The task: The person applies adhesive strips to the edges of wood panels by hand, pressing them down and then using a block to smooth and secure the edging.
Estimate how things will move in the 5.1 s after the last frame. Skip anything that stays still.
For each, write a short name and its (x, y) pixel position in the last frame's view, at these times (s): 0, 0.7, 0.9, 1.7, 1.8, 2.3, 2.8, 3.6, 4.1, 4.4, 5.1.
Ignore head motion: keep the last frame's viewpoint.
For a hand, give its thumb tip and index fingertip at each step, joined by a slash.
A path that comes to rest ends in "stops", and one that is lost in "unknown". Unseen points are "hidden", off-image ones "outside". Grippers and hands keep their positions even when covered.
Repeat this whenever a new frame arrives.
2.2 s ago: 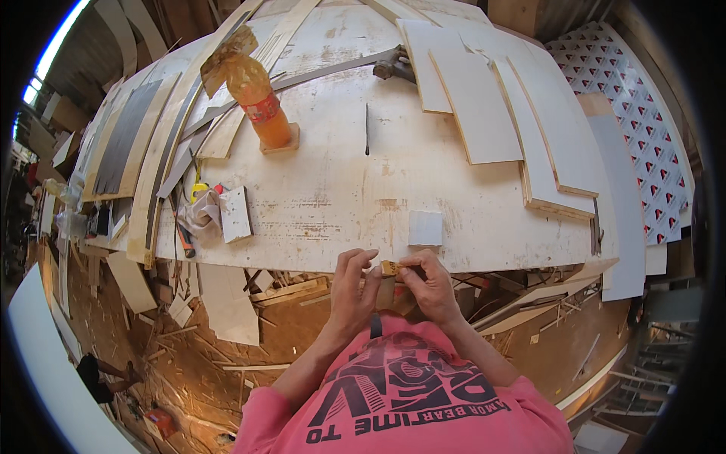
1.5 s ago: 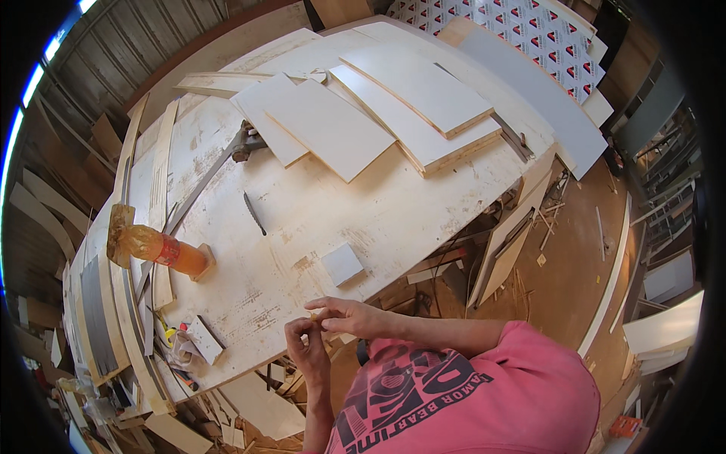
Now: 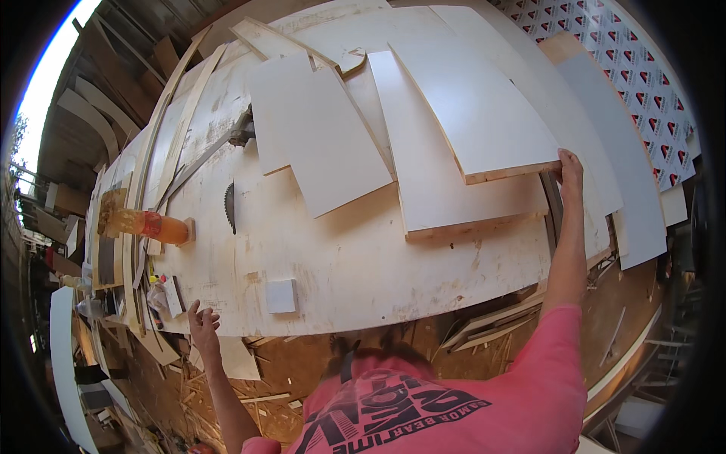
large white laminated wood panel: (479, 111) (420, 199) (407, 218) (325, 295) (329, 296) (308, 342) (287, 352) (280, 322) (286, 305) stops
small square white block: (281, 296) (283, 293) (283, 288) (235, 291) (229, 291) (206, 292) (206, 292) (214, 274) (190, 274) stops
left hand: (204, 311)/(198, 301) (305, 302)/(293, 280) (303, 302)/(296, 281) (273, 305)/(268, 280) (268, 298)/(262, 276) (224, 307)/(225, 293) (227, 333)/(237, 329) (222, 286)/(214, 267) (168, 296)/(164, 287) (129, 298)/(128, 296) (121, 276)/(121, 276)
right hand: (559, 149)/(560, 152) (498, 286)/(495, 273) (457, 297)/(464, 281) (340, 367)/(344, 343) (341, 365)/(346, 341) (316, 404)/(328, 381) (265, 394)/(277, 380) (275, 370)/(277, 358) (275, 351)/(276, 344) (285, 377)/(296, 373) (261, 385)/(268, 377)

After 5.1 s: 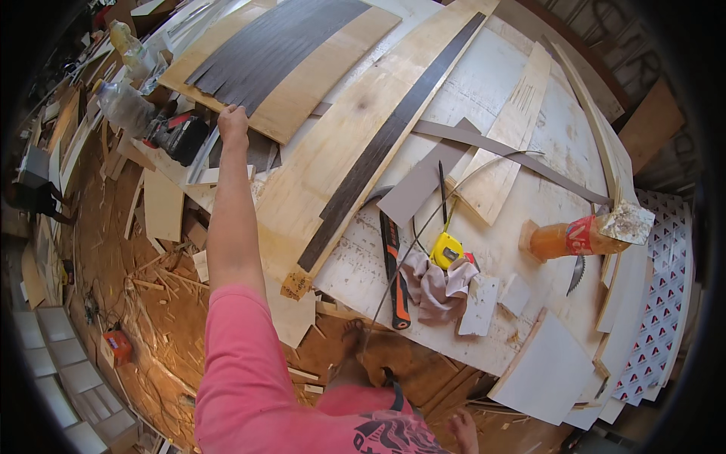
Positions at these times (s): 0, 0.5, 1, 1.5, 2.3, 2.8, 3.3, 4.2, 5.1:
dark edge banding strip: (286, 54) (291, 52) (289, 39) outside outside (503, 441) (505, 425) (498, 407) (507, 401)
left hand: (241, 106)/(234, 105) (244, 98)/(237, 97) (255, 95)/(249, 84) outside outside (484, 424)/(489, 422) (498, 416)/(494, 412) (487, 393)/(485, 387) (495, 387)/(493, 383)
right hand: (454, 420)/(455, 411) (451, 420)/(455, 412) (453, 415)/(457, 408) (433, 413)/(439, 405) outside (525, 452)/(523, 448) (517, 434)/(512, 429) (510, 419)/(508, 411) (521, 411)/(520, 409)

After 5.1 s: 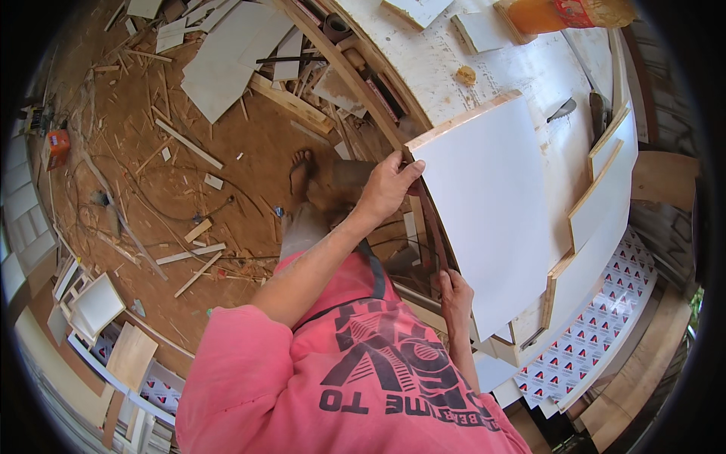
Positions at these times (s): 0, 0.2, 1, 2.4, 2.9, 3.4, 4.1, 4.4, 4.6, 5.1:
dark edge banding strip: (432, 227) (437, 228) (442, 232) (430, 246) (415, 232) (407, 224) (418, 240) (426, 252) (430, 259) (433, 260)
left hand: (423, 160)/(420, 164) (425, 161)/(422, 166) (429, 166)/(407, 139) (421, 157)/(402, 137) (414, 150)/(395, 131) (408, 145)/(391, 130) (421, 161)/(412, 141) (423, 173)/(421, 158) (413, 170)/(416, 156) (411, 163)/(408, 160)
right hand: (445, 273)/(443, 274) (445, 273)/(444, 278) (447, 276)/(443, 282) (451, 302)/(457, 295) (427, 266)/(416, 257) (442, 236)/(435, 232) (447, 249)/(439, 240) (452, 253)/(443, 242) (453, 258)/(443, 248) (451, 258)/(443, 249)

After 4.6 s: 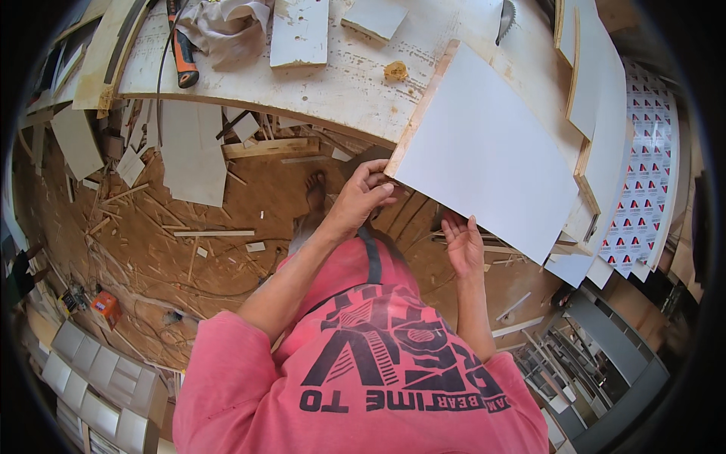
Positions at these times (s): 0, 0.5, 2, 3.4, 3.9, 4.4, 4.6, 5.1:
small square white block: (375, 17) (375, 17) (375, 17) (375, 17) (375, 17) (375, 17) (375, 17) (447, 75)
dark edge banding strip: (459, 216) (464, 218) (407, 192) stops
left hand: (391, 185)/(388, 163) (387, 177)/(384, 174) (519, 173)/(527, 156) (519, 173)/(528, 156) (520, 176)/(528, 157) (521, 173)/(531, 155) (460, 89)/(467, 65) (426, 98)/(451, 61)
right hand: (473, 218)/(462, 209) (472, 218)/(462, 210) (484, 231)/(468, 237) (513, 249)/(504, 243) (517, 257)/(514, 244) (495, 246)/(482, 226) (472, 256)/(463, 247) (445, 255)/(438, 242)

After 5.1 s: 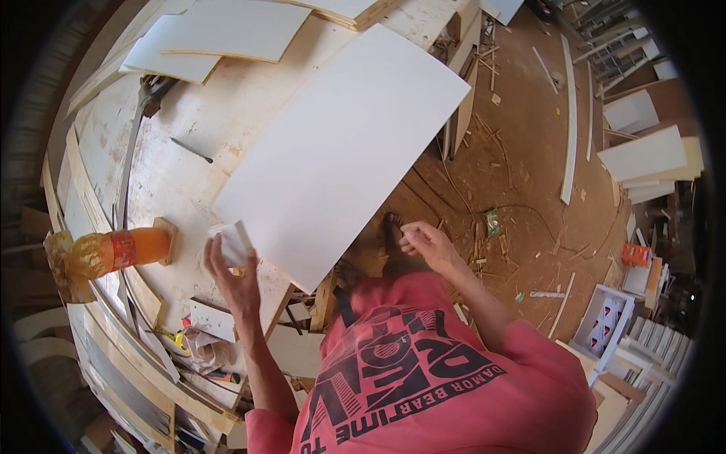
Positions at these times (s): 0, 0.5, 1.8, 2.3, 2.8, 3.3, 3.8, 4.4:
small square white block: (233, 243) (477, 140) (387, 235) (383, 260) (341, 307) (431, 161) (454, 119) (373, 257)
left hand: (254, 254)/(222, 235) (346, 168)/(335, 137) (344, 154)/(334, 125) unknown
right hand: (410, 233)/(403, 228) (472, 142)/(470, 137) (377, 242)/(384, 221) (369, 270)/(376, 253) (332, 316)/(334, 298) (422, 163)/(430, 149) (444, 126)/(453, 116) (372, 271)/(368, 247)

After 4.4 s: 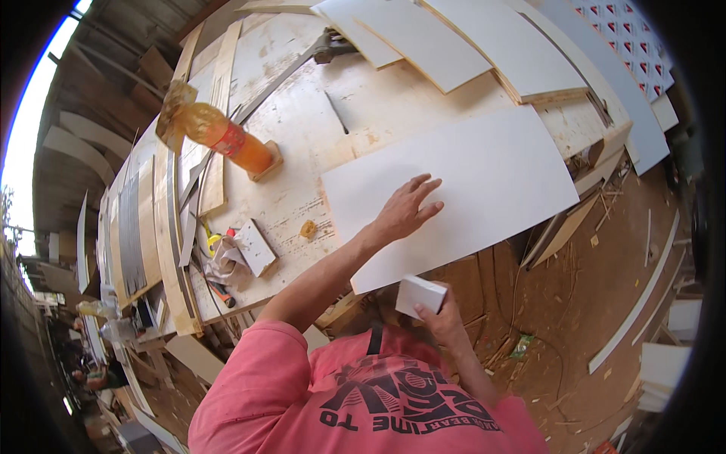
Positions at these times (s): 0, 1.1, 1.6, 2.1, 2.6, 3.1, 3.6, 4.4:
large white laminated wood panel: (451, 191) (463, 198) (450, 205) (445, 225) (475, 188) (487, 194) (472, 180) (464, 184)
small square white block: (420, 297) (278, 214) stops
dark edge banding strip: hidden hidden hidden hidden (462, 241) (475, 240) (441, 206) (466, 187)
left hand: (434, 209)/(434, 184) (319, 253)/(320, 236) (339, 266)/(341, 260) (329, 255)/(333, 239) (359, 177)/(357, 176) (389, 154)/(377, 137) (369, 276)/(367, 255) (178, 310)/(175, 307)
right hand: (413, 306)/(423, 285) (492, 246)/(495, 242) (483, 245)/(488, 242) (459, 281)/(464, 279) (463, 248)/(460, 246) (462, 239)/(462, 238) (489, 248)/(489, 240) (550, 269)/(547, 270)

